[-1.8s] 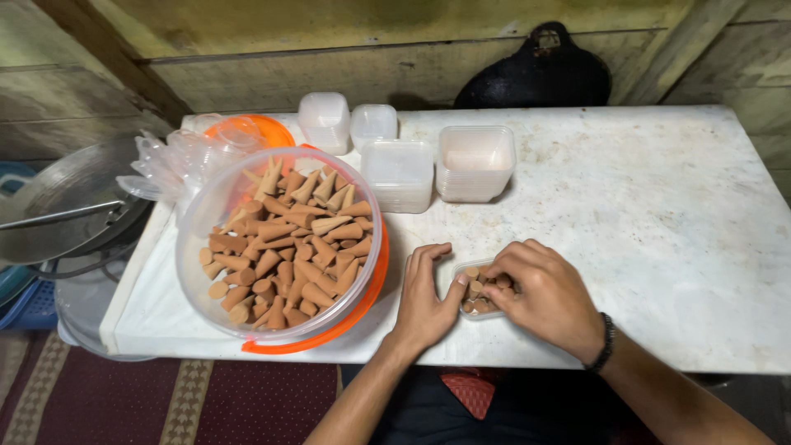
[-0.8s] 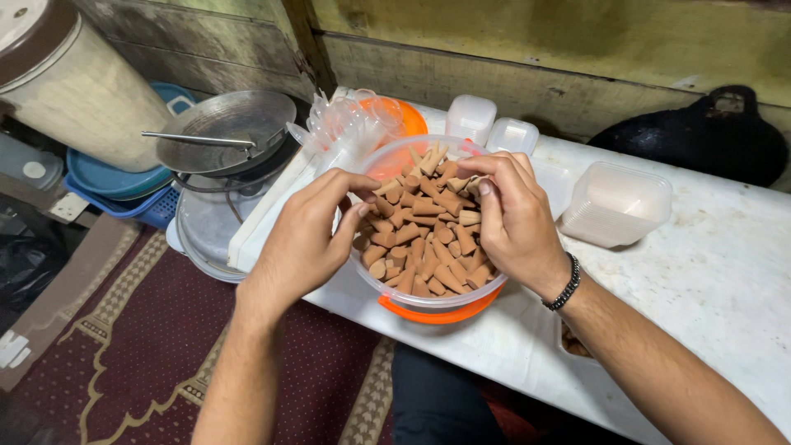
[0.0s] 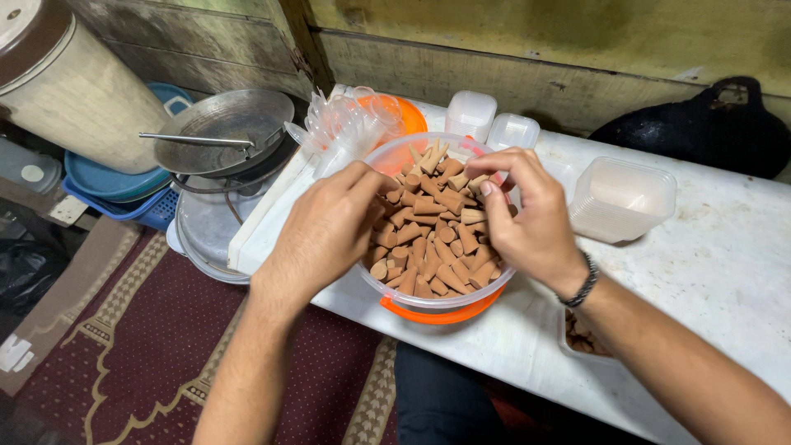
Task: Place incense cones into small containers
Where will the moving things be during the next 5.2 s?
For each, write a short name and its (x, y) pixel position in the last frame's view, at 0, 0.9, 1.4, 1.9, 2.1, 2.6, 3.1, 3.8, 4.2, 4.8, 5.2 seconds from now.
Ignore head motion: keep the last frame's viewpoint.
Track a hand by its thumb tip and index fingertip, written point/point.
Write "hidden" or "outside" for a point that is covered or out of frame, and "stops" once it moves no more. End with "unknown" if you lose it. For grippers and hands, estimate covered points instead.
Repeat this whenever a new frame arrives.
tan incense cone: hidden (479, 217) (507, 254) (661, 327) (698, 340) (679, 327) (668, 325) (622, 339) (608, 330) stops
left hand: (378, 210)/(385, 194) (434, 224)/(440, 209) (483, 245)/(480, 222) (616, 326)/(628, 284) (654, 336)/(659, 304) (655, 338)/(662, 331) (650, 337)/(644, 324) (583, 308)/(592, 271) (584, 318)/(593, 275) stops
right hand: (488, 183)/(468, 165) (505, 220)/(500, 207) (521, 247)/(517, 234) (649, 316)/(663, 316) (675, 335)/(695, 342) (650, 328)/(626, 307) (640, 317)/(618, 312) (610, 347)/(601, 337) (593, 348)/(592, 343) (588, 347)/(589, 346) (586, 347)/(589, 345)

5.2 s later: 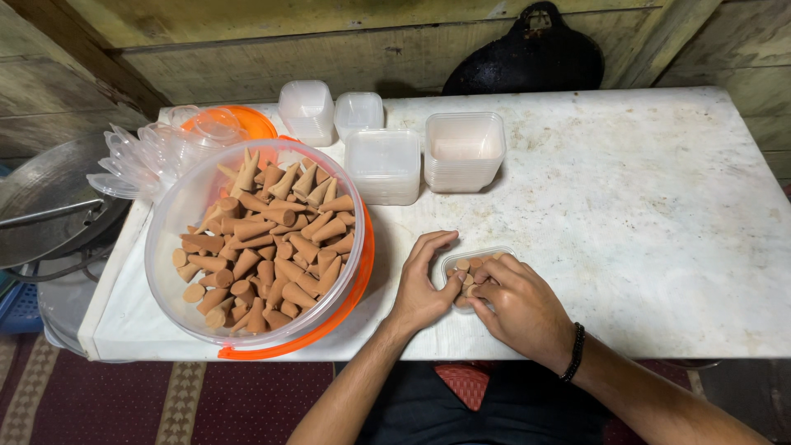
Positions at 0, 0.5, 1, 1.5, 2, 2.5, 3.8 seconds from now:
left hand: (461, 275)/(458, 233) (462, 276)/(459, 233) (464, 279)/(459, 233) (456, 271)/(455, 233) (447, 307)/(453, 278) (211, 268)/(226, 239) (167, 251)/(163, 218)
right hand: (471, 301)/(474, 297) (482, 299)/(480, 298) (491, 299)/(478, 297) (519, 277)/(496, 274) (511, 243)/(490, 252) (324, 218)/(298, 232) (290, 204)/(260, 211)

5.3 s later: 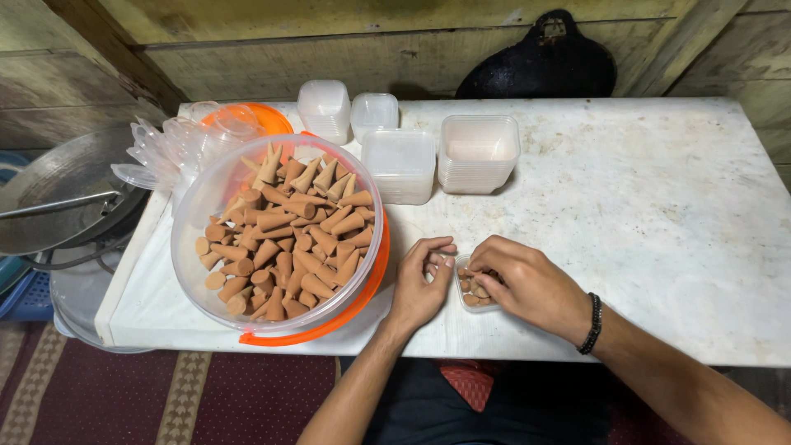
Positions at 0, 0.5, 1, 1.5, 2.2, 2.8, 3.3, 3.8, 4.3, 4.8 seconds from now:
left hand: (448, 260)/(450, 239) (452, 264)/(454, 242) (460, 274)/(456, 242) (460, 272)/(459, 243) (460, 272)/(459, 244) (457, 271)/(451, 243) (451, 324)/(448, 282) (303, 273)/(301, 249) (245, 243)/(243, 210) (247, 248)/(254, 234)
right hand: (479, 278)/(469, 271) (471, 282)/(471, 282) (479, 279)/(476, 281) (490, 278)/(476, 281) (497, 281)/(484, 287) (504, 281)/(489, 286) (477, 252)/(458, 265) (352, 208)/(321, 218) (332, 202)/(298, 220) (335, 195)/(301, 216)

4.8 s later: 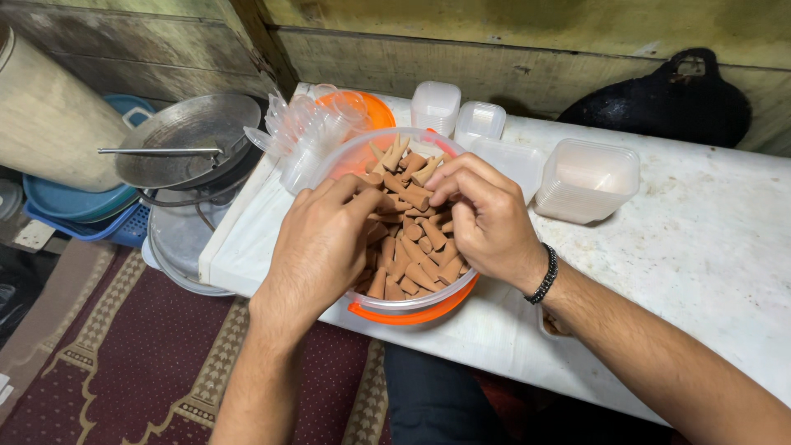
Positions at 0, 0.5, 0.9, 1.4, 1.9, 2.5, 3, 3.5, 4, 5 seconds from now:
tan incense cone: hidden hidden hidden (561, 246) (604, 308) (563, 317) (557, 314) (569, 327) (569, 327) hidden
left hand: (369, 224)/(380, 213) (394, 157)/(394, 151) (392, 166)/(387, 147) (539, 274)/(554, 252) (613, 315)/(617, 305) (542, 289)/(548, 275) (549, 297)/(553, 280) (550, 308)/(558, 278) (552, 310)/(559, 279) (513, 280)/(488, 242)
right hand: (467, 193)/(435, 205) (490, 183)/(475, 159) (487, 185)/(472, 157) (589, 239)/(596, 208) (621, 323)/(615, 301) (563, 323)/(561, 317) (558, 322)/(560, 322) (597, 330)/(580, 329) (598, 342)/(573, 333) (581, 299)/(561, 294)

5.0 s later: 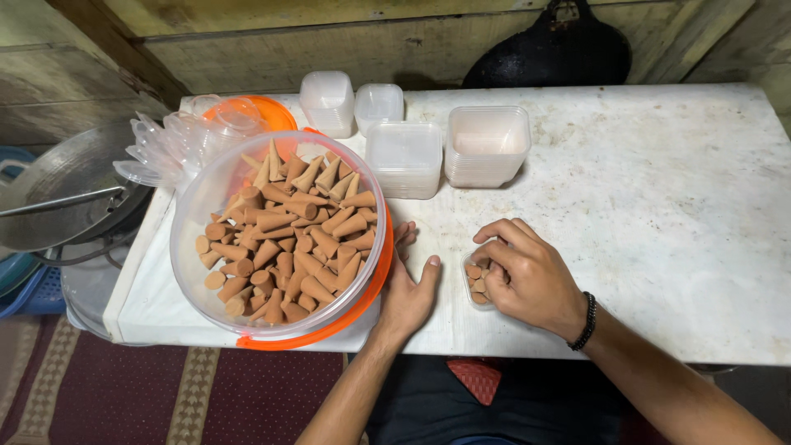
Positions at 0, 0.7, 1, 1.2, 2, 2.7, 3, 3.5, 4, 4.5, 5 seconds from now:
clear rectangular plastic lid: (404, 147) (404, 147) (404, 147) (399, 147) (401, 150) (514, 236) (520, 275) (511, 274) stops
clear bucket of cones with orange handle: (279, 236) (253, 242) stops
left hand: (436, 258)/(405, 226) (392, 186)/(352, 167) (390, 174)/(356, 150) (391, 175)/(357, 151) (393, 177)/(358, 155) (427, 222)/(409, 187) (486, 257)/(492, 241) (474, 258)/(479, 248) (469, 256)/(475, 249) (484, 261)/(481, 238) (512, 306)/(488, 251)
right hand: (497, 264)/(478, 263) (425, 176)/(429, 177) (417, 171)/(423, 173) (418, 171)/(425, 174) (419, 166)/(424, 170) (551, 223)/(542, 222) (542, 245)/(530, 247) (525, 242)/(516, 239) (522, 245)/(516, 244) (539, 237)/(522, 227) (530, 285)/(518, 251)

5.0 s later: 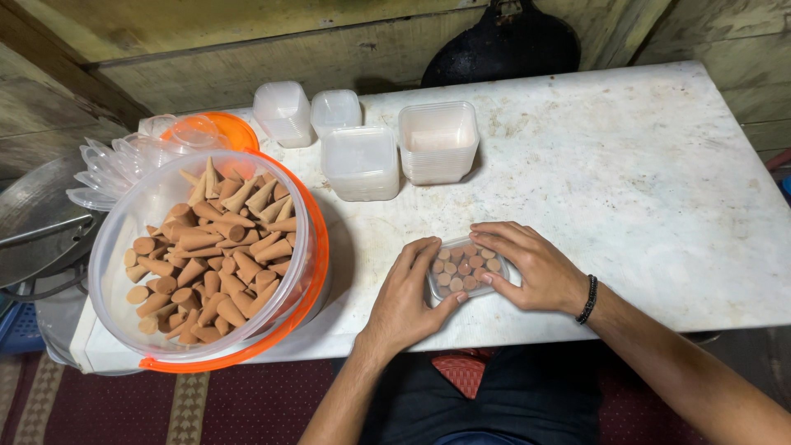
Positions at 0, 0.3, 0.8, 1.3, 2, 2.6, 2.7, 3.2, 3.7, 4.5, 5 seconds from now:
small clear container of incense cones: (467, 269) (467, 270) (459, 266) (455, 265) (456, 263) (521, 235) (544, 225) (640, 162) (674, 124) (665, 112) (664, 113)
clear rectangular plastic lid: (467, 267) (467, 268) (459, 263) (455, 263) (463, 258) (540, 226) (566, 215) (673, 148) (708, 108) (698, 96) (698, 97)
left hand: (464, 295)/(439, 243) (463, 299)/(439, 241) (435, 283)/(414, 234) (420, 260)/(418, 242) (456, 304)/(430, 252) (527, 267)/(507, 216) (555, 255)/(535, 207) (671, 179)/(645, 143) (708, 134)/(677, 105) (697, 119)/(670, 92) (697, 122)/(669, 96)
right hand: (484, 273)/(471, 241) (485, 296)/(471, 243) (491, 288)/(484, 251) (490, 271)/(475, 251) (494, 275)/(487, 254) (562, 265)/(567, 235) (588, 254)/(593, 228) (688, 183)/(696, 167) (725, 138)/(731, 120) (712, 125)/(718, 110) (710, 125)/(717, 111)

